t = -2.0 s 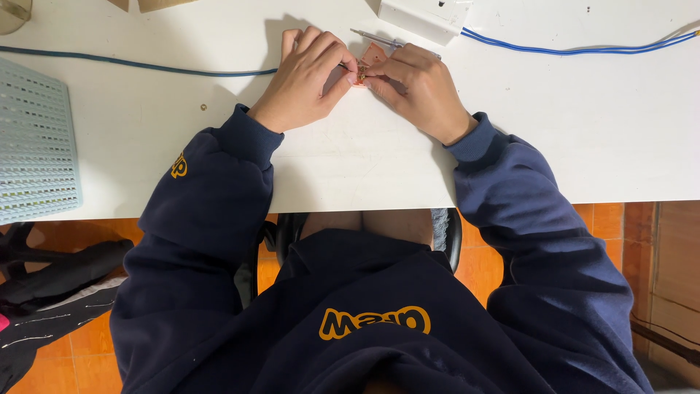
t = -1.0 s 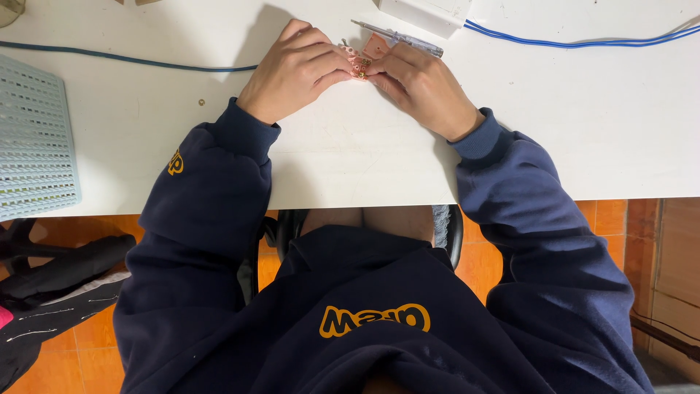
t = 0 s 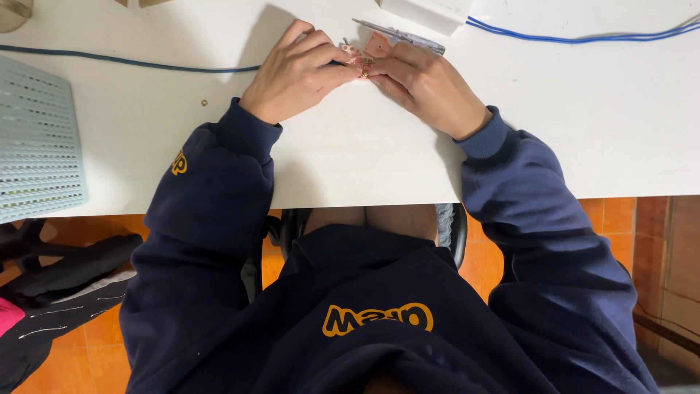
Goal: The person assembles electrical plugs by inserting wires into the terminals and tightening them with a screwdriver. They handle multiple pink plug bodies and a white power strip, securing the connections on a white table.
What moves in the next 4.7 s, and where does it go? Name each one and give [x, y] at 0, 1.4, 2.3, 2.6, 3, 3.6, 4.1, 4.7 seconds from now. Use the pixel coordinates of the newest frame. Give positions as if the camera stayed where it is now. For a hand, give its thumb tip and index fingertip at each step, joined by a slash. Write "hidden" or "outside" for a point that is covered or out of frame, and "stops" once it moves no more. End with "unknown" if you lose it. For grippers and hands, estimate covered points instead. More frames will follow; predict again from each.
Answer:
clear tester screwdriver: [399, 34] [398, 34] outside [394, 25] [385, 42] [379, 44] [374, 46] [375, 52]
right hand: [374, 79]/[369, 68] [420, 39]/[425, 26] outside [405, 18]/outside [392, 29]/[396, 26] [372, 50]/[385, 25] [377, 50]/[364, 20] [378, 46]/[364, 22]

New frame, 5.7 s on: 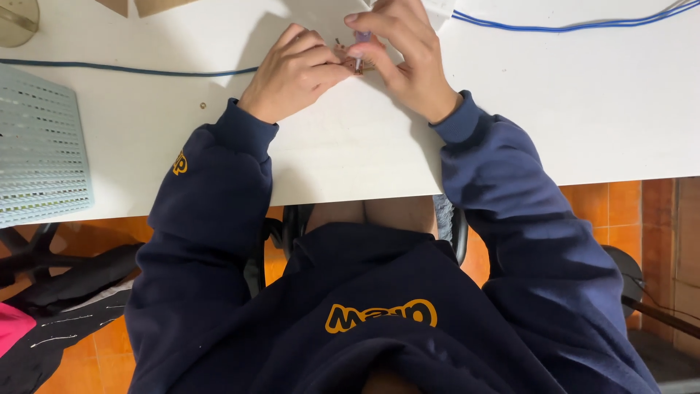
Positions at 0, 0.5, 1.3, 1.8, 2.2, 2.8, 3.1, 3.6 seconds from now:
clear tester screwdriver: [360, 46] [363, 45] [364, 44] [384, 71] [386, 65] [386, 65] [383, 68] [398, 45]
small pink cord clamp: [341, 49] [341, 49] [341, 49] [338, 50] [338, 51] [346, 60] [350, 60] [368, 42]
left hand: [346, 63]/[349, 74] [341, 58]/[338, 77] [347, 66]/[346, 71] [322, 41]/[334, 41] [332, 37]/[335, 42] [346, 54]/[352, 49] [352, 54]/[354, 25] [353, 79]/[355, 38]
right hand: [358, 43]/[352, 26] [370, 41]/[350, 19] [365, 34]/[360, 19] [365, 75]/[374, 61] [361, 70]/[373, 57] [352, 71]/[357, 54] [350, 71]/[354, 50] [364, 55]/[372, 37]

